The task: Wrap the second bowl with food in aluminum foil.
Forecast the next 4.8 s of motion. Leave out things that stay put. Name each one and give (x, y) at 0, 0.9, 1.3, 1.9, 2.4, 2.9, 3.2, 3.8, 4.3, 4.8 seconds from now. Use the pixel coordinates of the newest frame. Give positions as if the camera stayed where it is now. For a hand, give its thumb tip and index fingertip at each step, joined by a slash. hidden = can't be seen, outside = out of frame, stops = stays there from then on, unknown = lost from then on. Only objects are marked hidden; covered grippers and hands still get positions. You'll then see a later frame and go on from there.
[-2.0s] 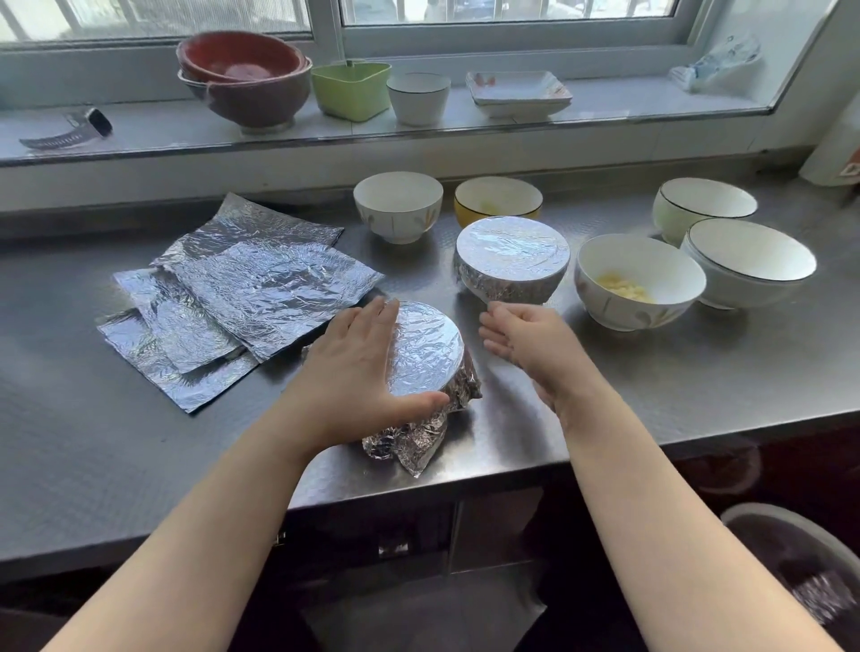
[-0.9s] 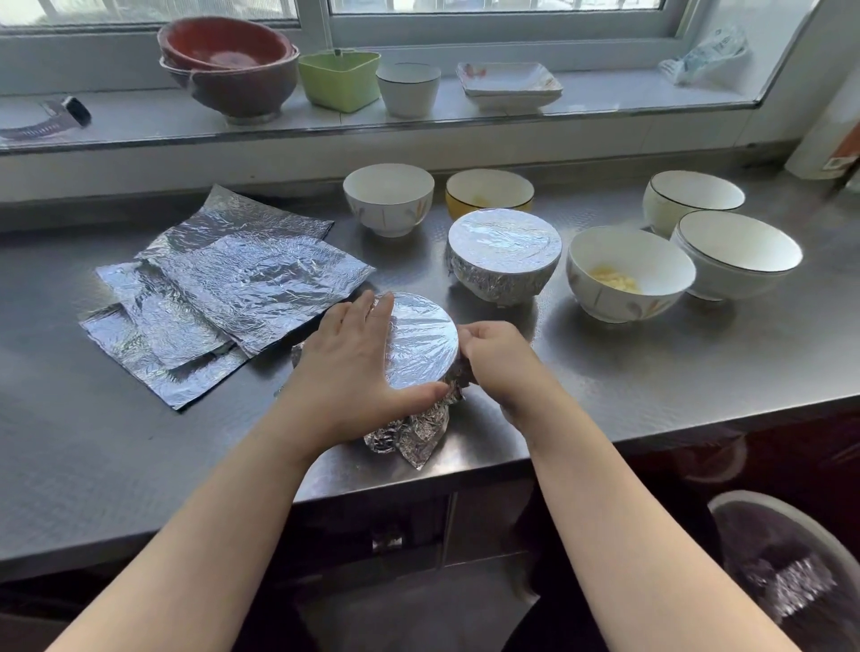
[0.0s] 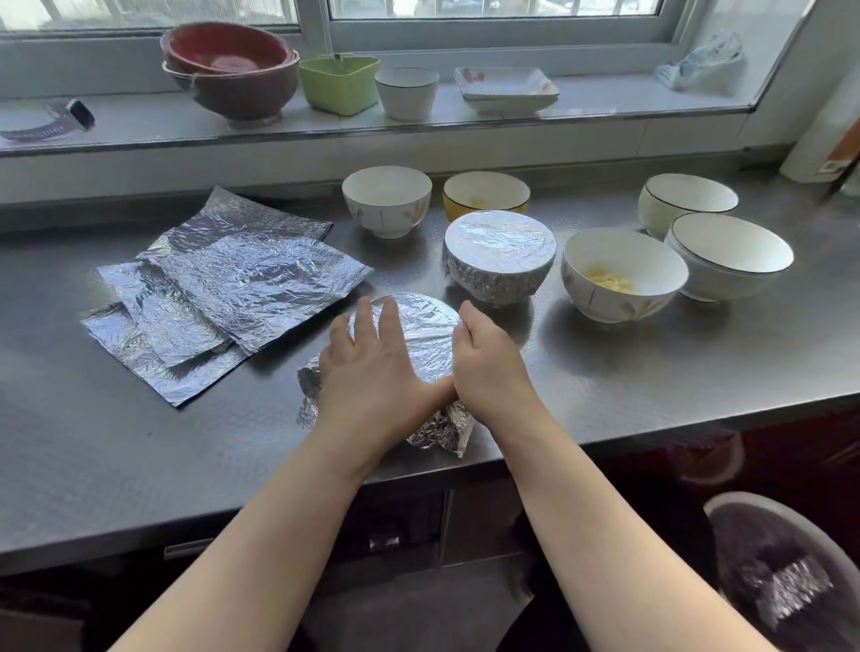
left hand: (462, 365)/(386, 292) (444, 397)/(363, 295) (453, 392)/(406, 283) (451, 390)/(401, 289) (458, 389)/(400, 292) (463, 381)/(393, 291) (464, 381)/(393, 291) (468, 375)/(390, 293) (470, 368)/(390, 292) (424, 374)/(351, 298)
right hand: (459, 323)/(434, 321) (455, 288)/(439, 335) (472, 304)/(462, 332) (442, 309)/(424, 331) (511, 276)/(486, 281) (445, 308)/(427, 317) (447, 311)/(425, 325) (489, 303)/(465, 314) (453, 321)/(434, 318) (447, 311)/(423, 333)

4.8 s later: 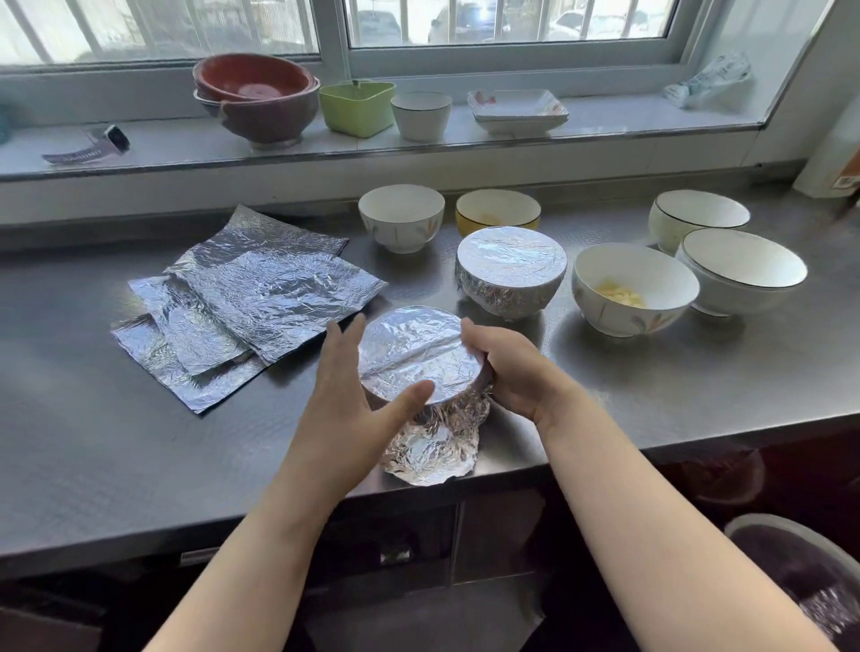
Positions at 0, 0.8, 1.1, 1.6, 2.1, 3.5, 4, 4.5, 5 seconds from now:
small foil-covered bowl: (421, 371) (429, 365) (429, 363) (433, 366) (433, 365) (440, 369) stops
left hand: (437, 383)/(367, 310) (466, 397)/(421, 298) (465, 398)/(421, 302) (465, 399)/(410, 297) (467, 396)/(412, 298) (465, 402)/(449, 308) (465, 401)/(448, 308) stops
right hand: (460, 323)/(436, 345) (448, 306)/(447, 293) (450, 320)/(455, 306) (496, 306)/(441, 341) (465, 323)/(452, 319) (495, 299)/(472, 316) (464, 328)/(460, 303) (461, 326)/(458, 316) (486, 307)/(438, 335)

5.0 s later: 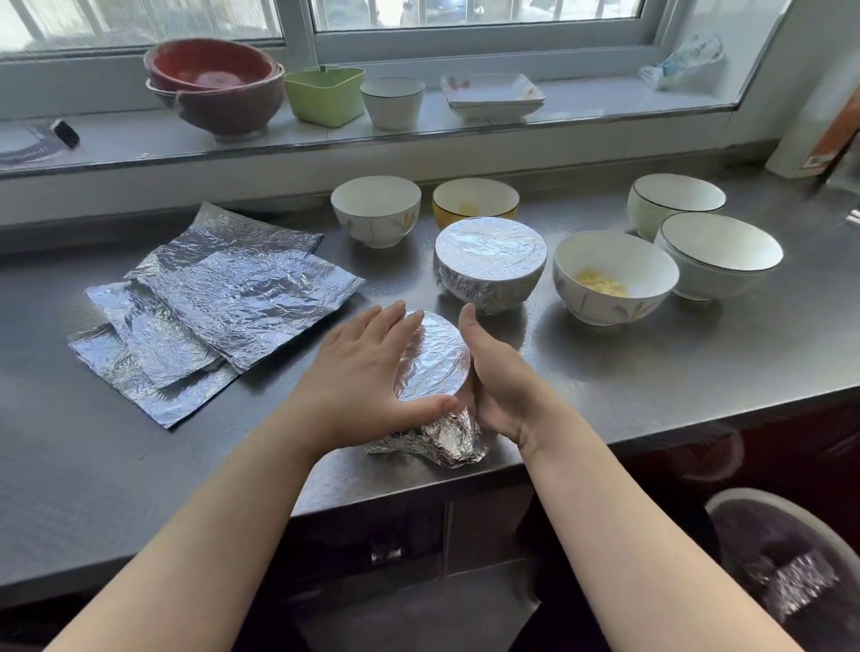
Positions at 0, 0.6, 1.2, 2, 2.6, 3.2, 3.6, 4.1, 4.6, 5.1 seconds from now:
small foil-covered bowl: (422, 371) (427, 369) (425, 369) (412, 379) (418, 374) (419, 372) (408, 374) (399, 374) (381, 374) (382, 370)
left hand: (452, 400)/(422, 305) (471, 387)/(407, 304) (475, 387)/(402, 300) (405, 337)/(356, 286) (457, 398)/(419, 304) (455, 395)/(416, 306) (448, 398)/(398, 309) (435, 395)/(381, 307) (415, 390)/(358, 308) (419, 381)/(356, 313)
right hand: (465, 303)/(418, 333) (451, 316)/(430, 325) (444, 317)/(419, 344) (448, 305)/(439, 317) (445, 315)/(444, 304) (448, 324)/(437, 315) (436, 330)/(400, 338) (426, 330)/(388, 338) (404, 301)/(372, 334) (421, 291)/(398, 330)

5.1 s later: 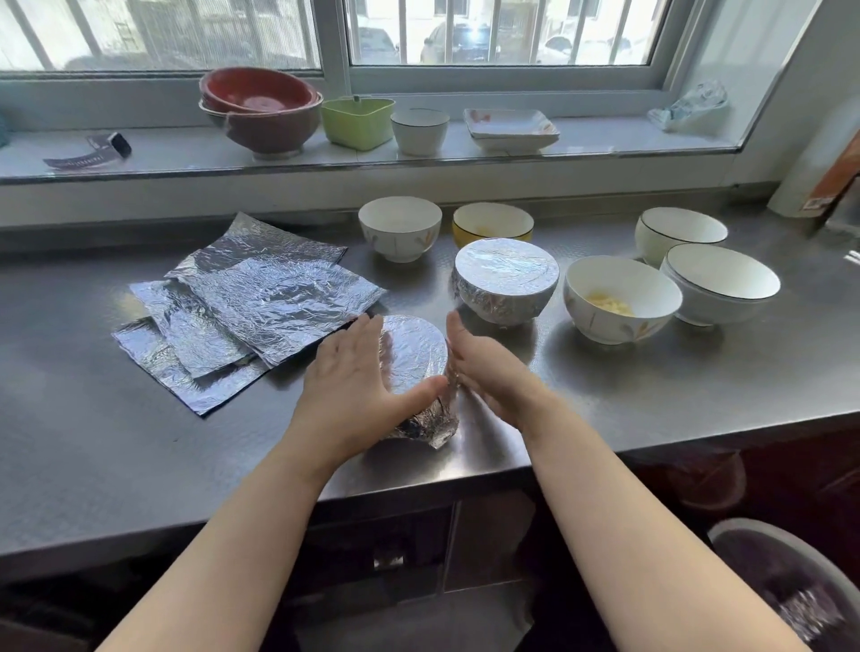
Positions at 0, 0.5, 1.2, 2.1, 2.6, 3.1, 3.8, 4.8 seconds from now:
small foil-covered bowl: (404, 371) (420, 375) (411, 376) (426, 376) (425, 376) (425, 374) (426, 373) (434, 370)
left hand: (441, 379)/(382, 318) (462, 386)/(396, 311) (437, 354)/(376, 312) (459, 421)/(415, 315) (457, 420)/(408, 311) (464, 413)/(403, 309) (467, 417)/(405, 308) (482, 397)/(396, 291)
right hand: (445, 299)/(419, 337) (447, 329)/(422, 331) (440, 337)/(413, 346) (461, 332)/(448, 322) (477, 330)/(434, 350) (452, 344)/(441, 336) (483, 322)/(457, 329) (493, 340)/(498, 313)

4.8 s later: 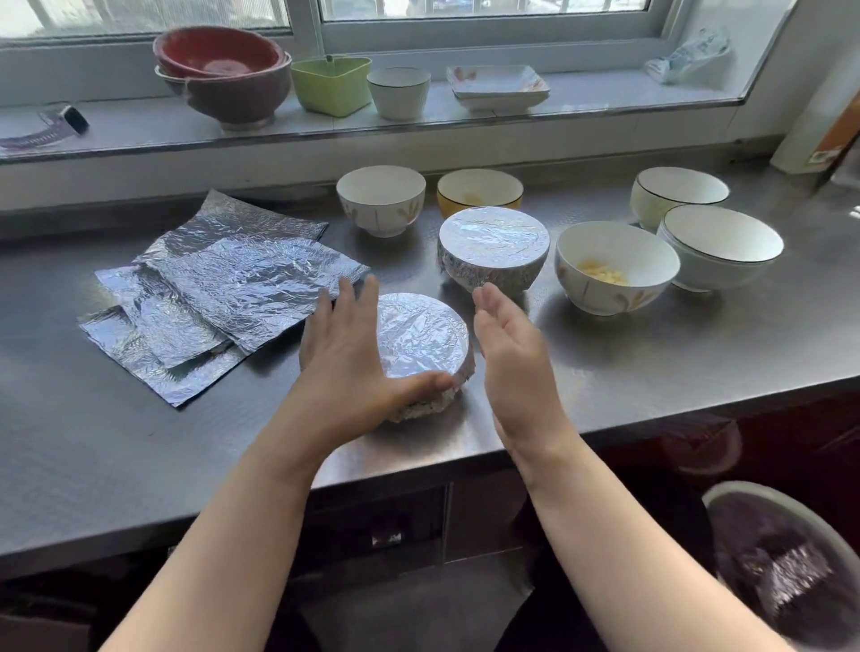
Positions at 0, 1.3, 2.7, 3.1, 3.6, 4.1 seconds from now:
left hand: (465, 378)/(372, 267) (443, 387)/(374, 288) (460, 381)/(372, 285) (451, 380)/(372, 288) (421, 410)/(343, 294) (445, 405)/(324, 300)
right hand: (478, 317)/(483, 287) (454, 323)/(419, 329) (468, 334)/(480, 310) (450, 323)/(461, 319) (505, 317)/(497, 308) (480, 311)/(489, 296)

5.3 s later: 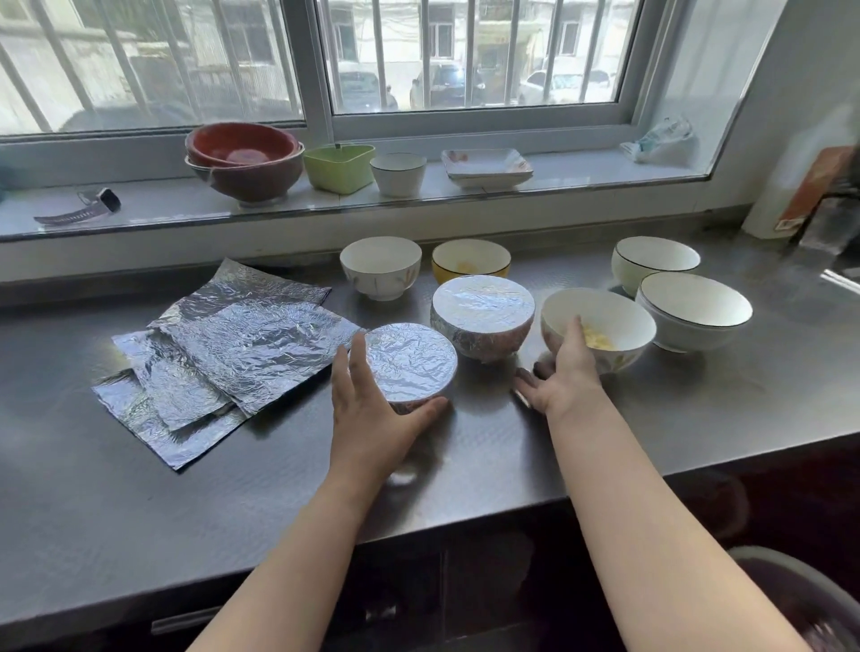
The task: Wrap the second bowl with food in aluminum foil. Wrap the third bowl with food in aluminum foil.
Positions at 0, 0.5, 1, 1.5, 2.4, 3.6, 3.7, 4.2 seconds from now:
small foil-covered bowl: (407, 367) (413, 356) (390, 349) (385, 341) (458, 307) (471, 305) stops
larger foil-covered bowl: (482, 316) (482, 316) (482, 316) (482, 315) (556, 297) (565, 289) stops
white patterned bowl with chopped yellow food: (598, 329) (601, 353) (480, 422) (444, 422) (444, 422) (444, 422) (446, 422) (405, 404)
left hand: (444, 402)/(360, 330) (440, 390)/(368, 317) (404, 380)/(344, 317) (374, 344)/(337, 329) (421, 325)/(431, 306) (390, 333)/(395, 320) (371, 360)/(386, 336) (287, 398)/(298, 350)
right hand: (566, 311)/(538, 327) (578, 369)/(568, 371) (517, 440)/(498, 460) (519, 312)/(518, 326) (570, 308)/(577, 310) (482, 339)/(473, 344) (472, 363)/(461, 362) (452, 377)/(430, 362)

